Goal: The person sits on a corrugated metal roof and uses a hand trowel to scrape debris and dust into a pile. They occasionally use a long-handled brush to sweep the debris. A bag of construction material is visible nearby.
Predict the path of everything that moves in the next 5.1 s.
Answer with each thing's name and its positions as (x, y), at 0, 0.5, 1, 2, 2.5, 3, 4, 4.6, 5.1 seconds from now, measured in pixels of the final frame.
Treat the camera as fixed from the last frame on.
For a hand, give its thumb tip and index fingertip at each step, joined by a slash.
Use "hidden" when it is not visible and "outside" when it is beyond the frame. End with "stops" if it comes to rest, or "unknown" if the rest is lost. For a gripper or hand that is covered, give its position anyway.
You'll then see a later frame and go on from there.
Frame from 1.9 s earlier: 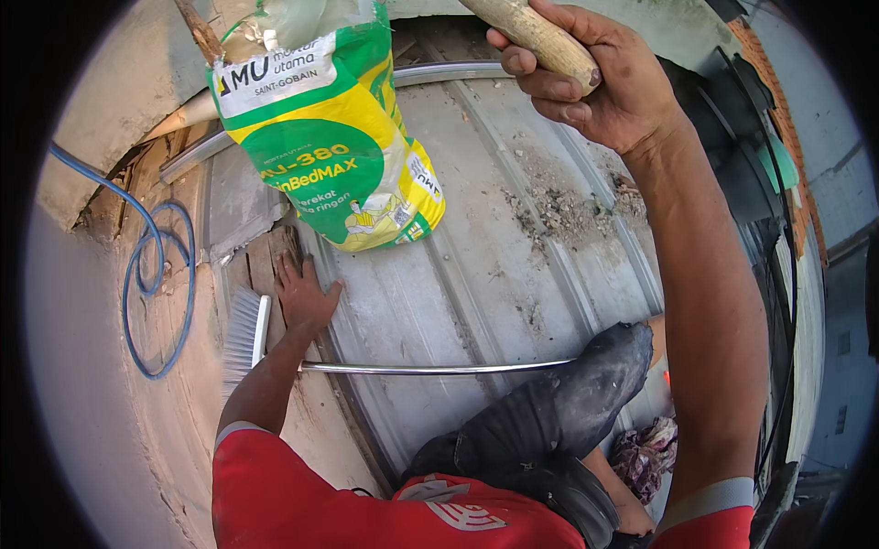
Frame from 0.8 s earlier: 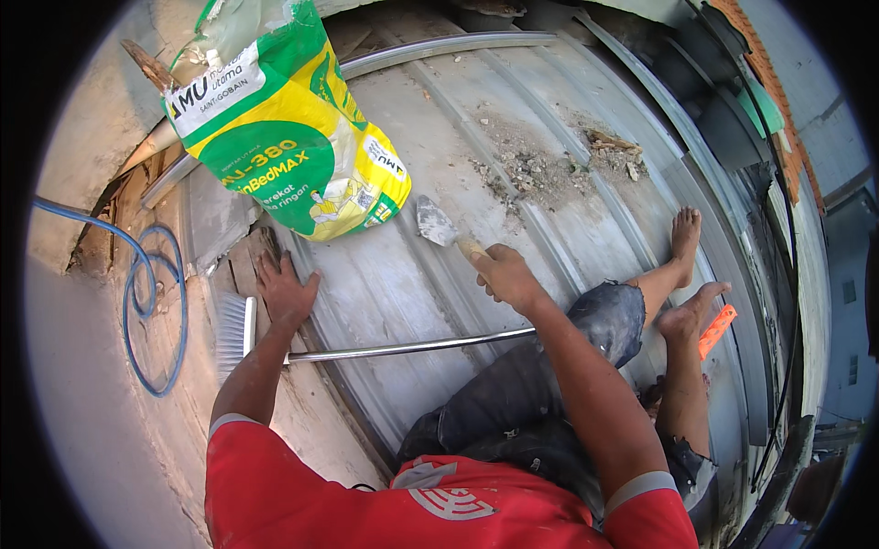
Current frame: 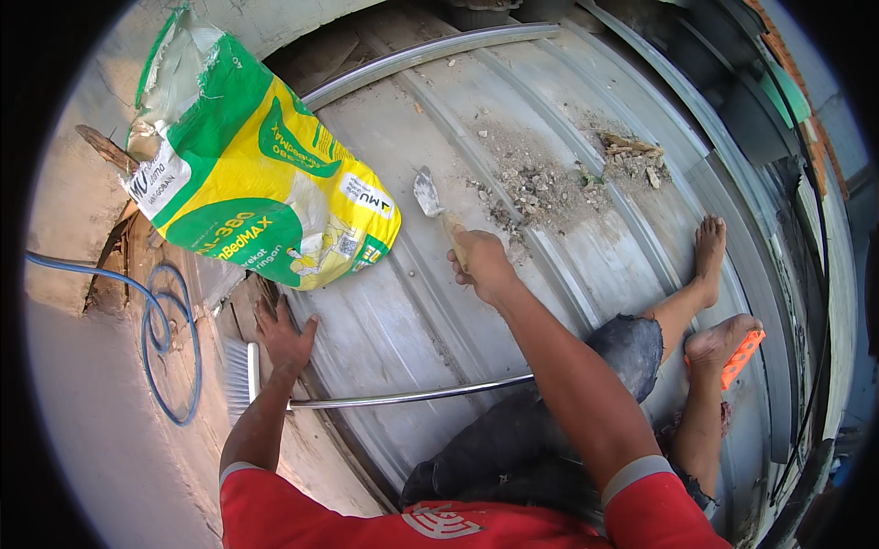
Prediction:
wooden-handled trowel: (444, 217) (454, 206) (492, 238) (504, 242) (512, 204) (174, 32) (508, 269) (526, 300) (525, 267)
right hand: (459, 228)/(451, 242) (468, 213)/(453, 223) (499, 255)/(490, 267) (502, 269)/(519, 269) (536, 230)/(555, 234) outside (515, 290)/(521, 290) (536, 312)/(543, 310) (525, 282)/(538, 291)

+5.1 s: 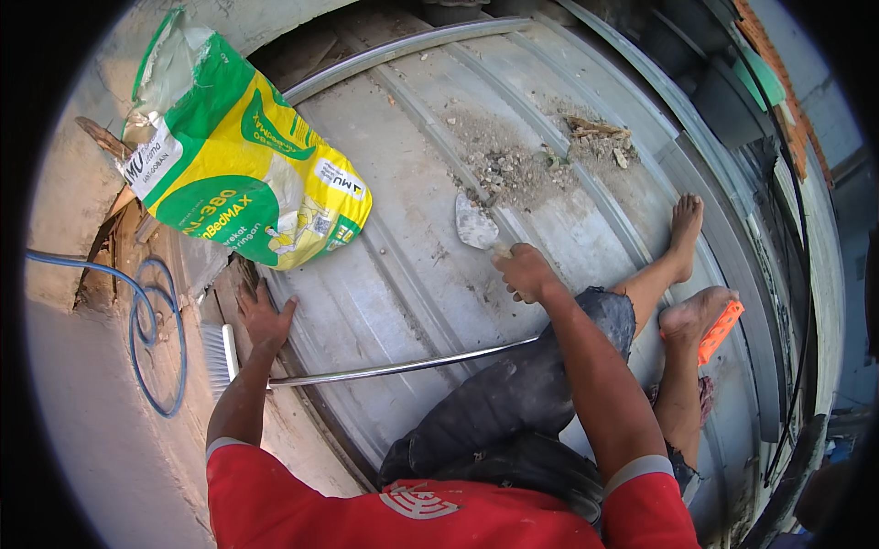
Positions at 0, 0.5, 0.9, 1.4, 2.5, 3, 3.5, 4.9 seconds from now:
wooden-handled trowel: (493, 244) (475, 223) (490, 209) outside (433, 192) (419, 195) (392, 177) (437, 180)
right hand: (493, 258)/(507, 268) (466, 245)/(487, 243) (494, 230)/(517, 226) outside (444, 192)/(445, 197) (430, 198)/(429, 205) (401, 179)/(401, 186) (444, 183)/(438, 190)

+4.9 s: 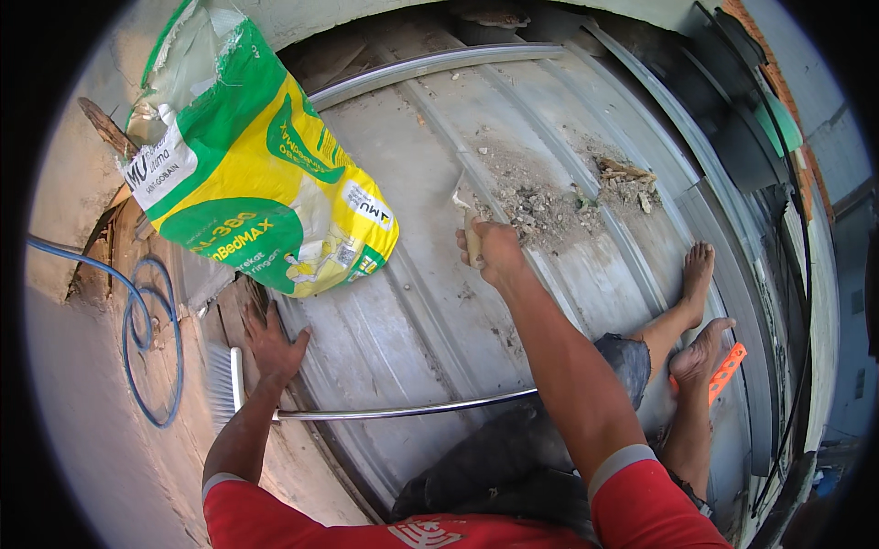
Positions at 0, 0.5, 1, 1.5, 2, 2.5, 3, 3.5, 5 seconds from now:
wooden-handled trowel: (467, 214) (487, 263) (489, 253) (500, 251) (513, 237) (386, 24) (220, 43) (481, 295) (494, 325)
right hand: (475, 219)/(467, 224) (493, 282)/(494, 279) (491, 275)/(502, 267) (501, 283)/(505, 267) (535, 269)/(539, 253) (505, 64)/outside (240, 17)/(247, 46) (490, 302)/(491, 304) (511, 346)/(514, 330)

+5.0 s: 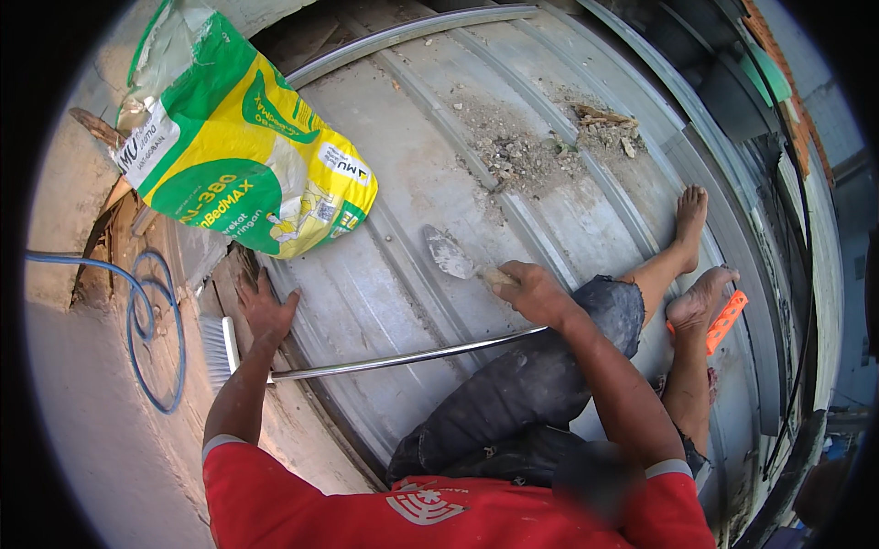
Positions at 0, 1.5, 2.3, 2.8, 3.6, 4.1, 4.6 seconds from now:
wooden-handled trowel: (478, 270) (485, 206) outside (236, 4) (456, 195) (470, 199) (493, 214)
right hand: (496, 290)/(500, 275) (490, 237)/(501, 221) outside outside/(278, 9) (457, 212)/(466, 211) (471, 220)/(481, 218) (500, 246)/(507, 233)

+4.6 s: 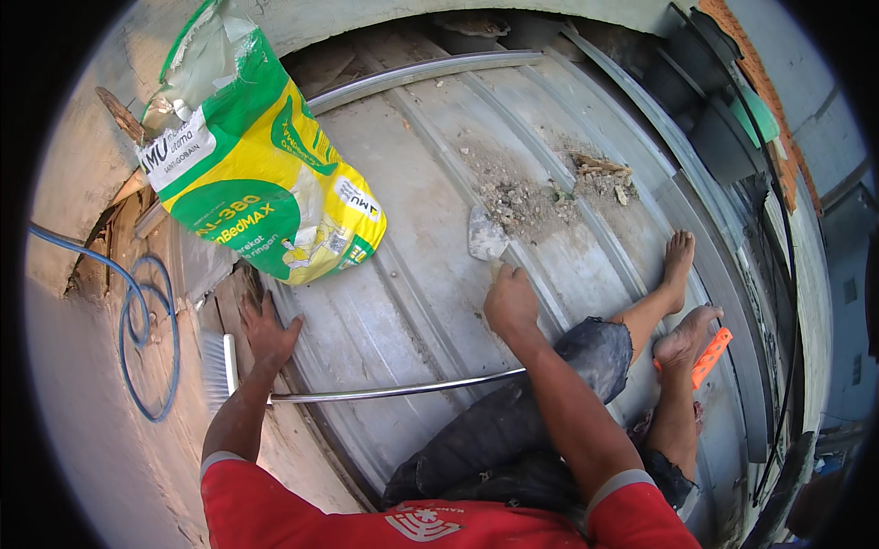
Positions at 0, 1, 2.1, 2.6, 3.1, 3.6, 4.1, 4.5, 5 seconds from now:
wooden-handled trowel: (493, 257) (237, 20) (499, 268) (492, 226) (344, 59) (428, 60) (568, 281) (539, 257) (546, 258)
right hand: (499, 287)/(506, 275) (259, 4)/(277, 19) (502, 287)/(515, 288) (493, 254)/(508, 245) (407, 80)/(432, 67) (473, 76)/(457, 92) (587, 294)/(585, 292) (556, 271)/(556, 266) (562, 269)/(558, 269)

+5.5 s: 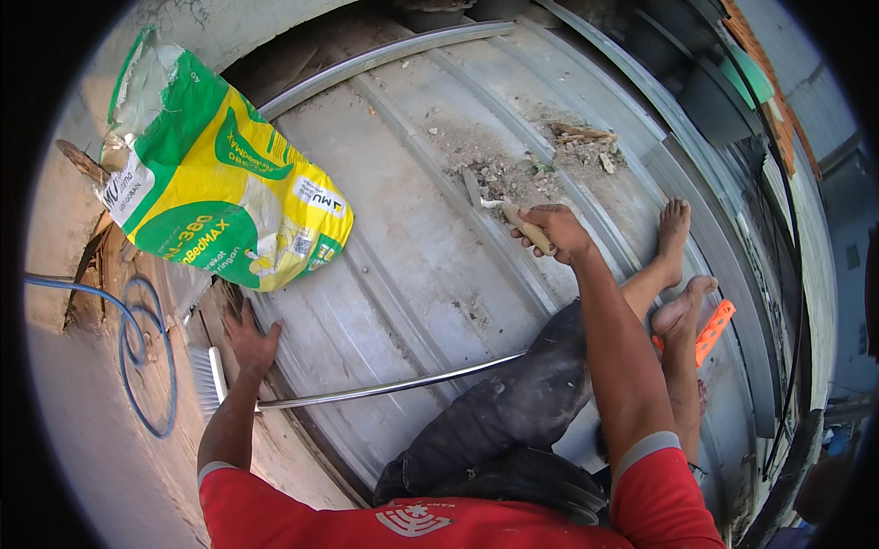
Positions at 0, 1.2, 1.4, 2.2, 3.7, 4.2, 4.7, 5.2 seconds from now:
wooden-handled trowel: (505, 209) (672, 283) (690, 299) (687, 320) (699, 314) (698, 322) stops
long-handled white brush: (347, 394) (323, 386) (327, 385) (577, 305) (468, 128) (456, 105) (364, 92) (353, 85)
left hand: (276, 325)/(243, 300) (382, 372)/(362, 352) (376, 387)/(359, 378) (652, 37)/(614, 71) (478, 18)/(453, 69) (456, 20)/(447, 59) (313, 12)/(331, 59) (372, 13)/(355, 49)
right hand: (520, 210)/(515, 220) (684, 300)/(663, 289) (695, 318)/(680, 304) (694, 329)/(684, 316) (703, 331)/(691, 317) (701, 336)/(688, 324) stops

